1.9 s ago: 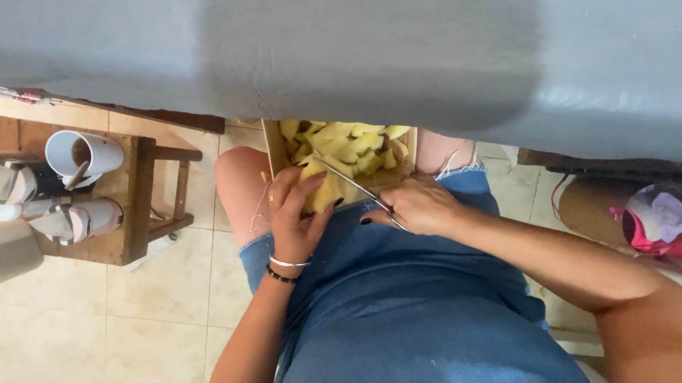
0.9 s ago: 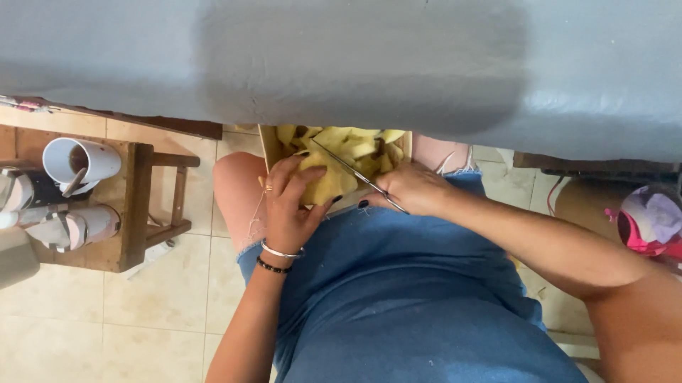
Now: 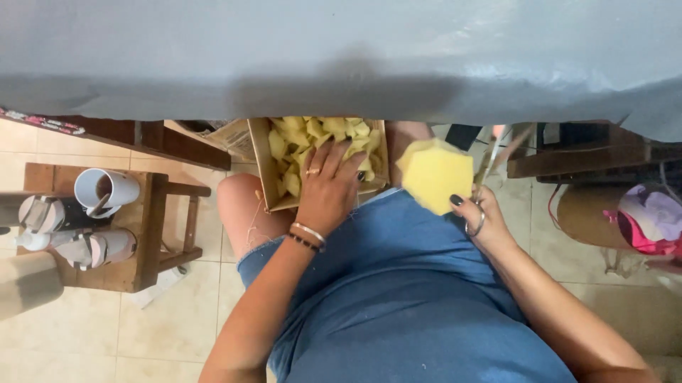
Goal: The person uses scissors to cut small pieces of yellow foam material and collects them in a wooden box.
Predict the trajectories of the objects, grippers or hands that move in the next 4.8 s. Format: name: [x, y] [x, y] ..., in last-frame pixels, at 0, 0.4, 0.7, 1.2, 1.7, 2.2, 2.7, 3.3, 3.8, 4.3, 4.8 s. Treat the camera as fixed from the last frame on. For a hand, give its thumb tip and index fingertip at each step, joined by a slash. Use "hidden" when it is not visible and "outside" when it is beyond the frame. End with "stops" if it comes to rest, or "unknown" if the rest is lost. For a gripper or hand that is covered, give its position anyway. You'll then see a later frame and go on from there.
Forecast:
metal scissors: [485, 176] [487, 181] [480, 181] [480, 173] [369, 182] [395, 203] [355, 195] [366, 185] [356, 192] [366, 178] [357, 195]
large yellow foam chunk: [437, 176] [428, 183] [422, 184] [421, 177] [344, 212] [311, 205] [323, 203] [313, 197] stops
left hand: [357, 173]/[365, 152] [335, 156]/[330, 147] [350, 165]/[340, 159] [333, 169]/[338, 158] [351, 256]/[334, 177] [326, 225]/[291, 180] [334, 212]/[314, 185] [326, 213]/[295, 180] [320, 215]/[300, 185] [317, 214]/[287, 182] [319, 215]/[289, 183]
right hand: [448, 194]/[448, 190] [445, 205]/[447, 206] [445, 206]/[444, 207] [430, 190]/[429, 194] [367, 209]/[365, 206] [386, 224]/[392, 197] [366, 223]/[387, 203] [368, 210]/[384, 194] [364, 217]/[385, 198] [375, 204]/[389, 195] [359, 224]/[375, 204]

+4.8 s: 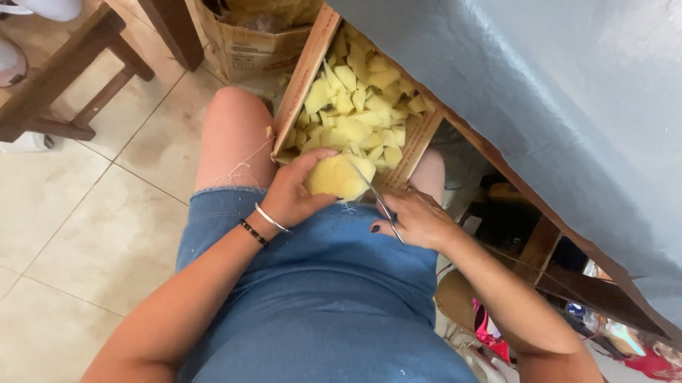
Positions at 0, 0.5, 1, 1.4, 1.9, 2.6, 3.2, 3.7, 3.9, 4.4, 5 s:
metal scissors: [378, 199] [379, 196] [387, 194] [373, 187] [373, 191] [395, 179] [404, 223] [373, 205] [370, 198] [378, 186] [378, 198]
large yellow foam chunk: [340, 177] [335, 171] [330, 163] [339, 169] [337, 166] [338, 148] [339, 174] [345, 174] [341, 166] [330, 157] [343, 182]
left hand: [337, 197]/[333, 149] [340, 194]/[328, 139] [344, 184]/[322, 128] [356, 182]/[339, 143] [355, 174]/[335, 140] [353, 171]/[334, 111] [348, 204]/[328, 138] [354, 196]/[340, 145] [354, 186]/[336, 133] [342, 182]/[317, 123] [349, 199]/[354, 134]
right hand: [369, 228]/[387, 216] [370, 218]/[390, 222] [379, 229]/[401, 198] [368, 213]/[394, 205] [369, 214]/[392, 217] [387, 205]/[396, 213] [390, 256]/[396, 242] [361, 233]/[376, 220] [361, 226]/[375, 224] [373, 213]/[379, 217] [368, 242]/[385, 209]

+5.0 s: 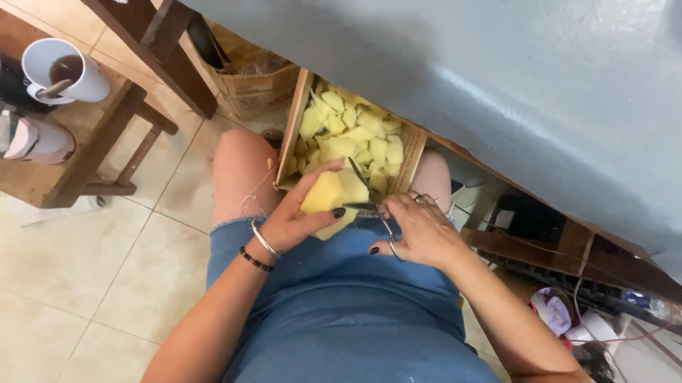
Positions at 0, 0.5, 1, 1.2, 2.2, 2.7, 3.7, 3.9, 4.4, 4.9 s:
metal scissors: [377, 207] [373, 200] [375, 194] [390, 196] [380, 182] [382, 180] [377, 190] [379, 183] [386, 193] [377, 190]
large yellow foam chunk: [334, 199] [342, 192] [334, 185] [333, 185] [354, 175] [342, 173] [344, 179] [349, 173] [341, 176] [344, 181]
left hand: [341, 213]/[338, 154] [349, 187]/[348, 176] [345, 181]/[340, 173] [349, 191]/[341, 172] [368, 176]/[361, 163] [354, 182]/[344, 161] [352, 184]/[348, 164] [355, 175]/[350, 155] [354, 182]/[345, 152] [358, 179]/[349, 165]
right hand: [373, 252]/[387, 217] [367, 227]/[390, 219] [374, 218]/[385, 221] [382, 226]/[398, 210] [377, 205]/[394, 206] [380, 203]/[398, 210] [373, 214]/[392, 212] [376, 209]/[389, 210] [380, 228]/[398, 202] [373, 213]/[393, 207]

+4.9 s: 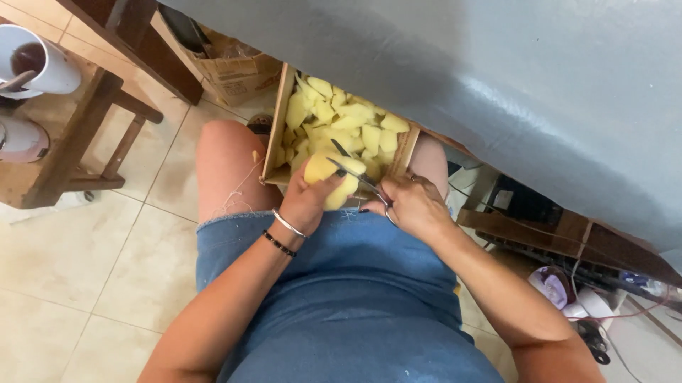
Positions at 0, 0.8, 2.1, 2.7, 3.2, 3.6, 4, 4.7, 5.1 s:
metal scissors: [370, 184] [384, 182] [372, 185] [373, 192] [367, 172] [366, 169] [388, 181] [365, 178] [366, 164]
large yellow foam chunk: [334, 178] [325, 169] [344, 172] [343, 177] [343, 159] [335, 155] [335, 168] [340, 171] [338, 155]
left hand: [349, 175]/[339, 160] [340, 185]/[324, 137] [352, 170]/[350, 167] [336, 181]/[341, 156] [336, 161]/[340, 144] [332, 160]/[335, 142] [333, 170]/[321, 137] [338, 165]/[339, 151] [334, 152]/[327, 134]
right hand: [365, 209]/[387, 201] [372, 209]/[393, 191] [361, 207]/[376, 211] [365, 220]/[379, 214] [360, 191]/[377, 197] [360, 194]/[373, 203] [374, 207]/[389, 195] [360, 200]/[383, 201] [363, 191]/[377, 198]

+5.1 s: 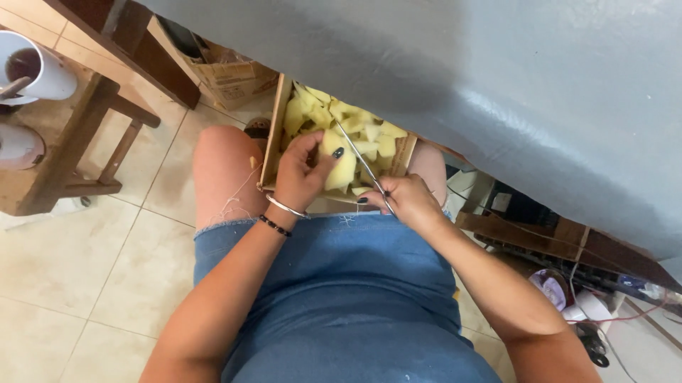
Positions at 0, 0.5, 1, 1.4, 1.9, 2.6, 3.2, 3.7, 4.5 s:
metal scissors: [367, 168] [395, 179] [392, 193] [373, 212] [362, 193] [374, 203] [361, 194] [393, 174] [369, 211]
large yellow foam chunk: [338, 160] [343, 176] [350, 215] [336, 202] [328, 176] [324, 180] [328, 178] [320, 159] [334, 196]
left hand: [334, 156]/[327, 139] [364, 201]/[334, 147] [359, 222]/[349, 176] [348, 203]/[338, 180] [341, 173]/[331, 150] [323, 196]/[312, 143] [330, 186]/[326, 156] [327, 173]/[311, 126] [342, 209]/[333, 171]
right hand: [363, 195]/[377, 202] [378, 200]/[377, 178] [373, 220]/[376, 215] [367, 258]/[388, 232] [357, 215]/[377, 219] [368, 247]/[392, 218] [359, 218]/[378, 218] [392, 195]/[395, 192] [373, 262]/[383, 224]

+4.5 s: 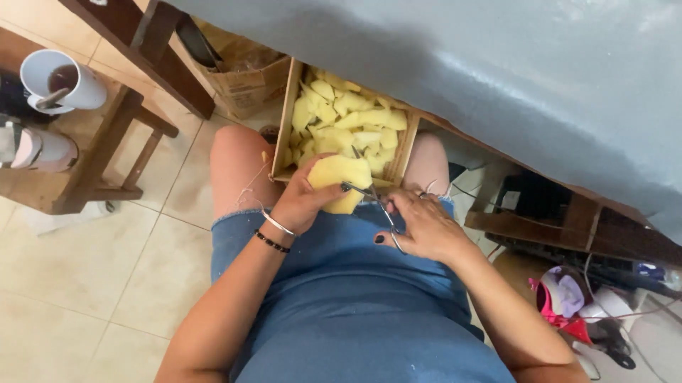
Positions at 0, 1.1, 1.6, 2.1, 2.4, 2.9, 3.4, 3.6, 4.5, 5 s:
metal scissors: [374, 195] [375, 193] [371, 178] [393, 185] [374, 191] [368, 184] [383, 190] [370, 193] [380, 179] [370, 193]
large yellow foam chunk: [340, 181] [343, 177] [339, 166] [323, 170] [347, 191] [339, 178] [320, 175] [340, 191] [324, 169] [340, 182]
left hand: [348, 192]/[339, 158] [349, 187]/[340, 152] [344, 174]/[330, 143] [333, 176]/[325, 147] [351, 198]/[353, 176] [343, 179]/[343, 160] [333, 185]/[323, 147] [345, 202]/[338, 170] [338, 179]/[325, 154] [347, 187]/[343, 171]
right hand: [380, 242]/[388, 207] [369, 226]/[382, 202] [366, 203]/[383, 207] [384, 208]/[397, 197] [368, 223]/[389, 193] [367, 209]/[389, 210] [379, 225]/[395, 202] [370, 236]/[386, 203] [372, 204]/[386, 204] [364, 223]/[382, 207]

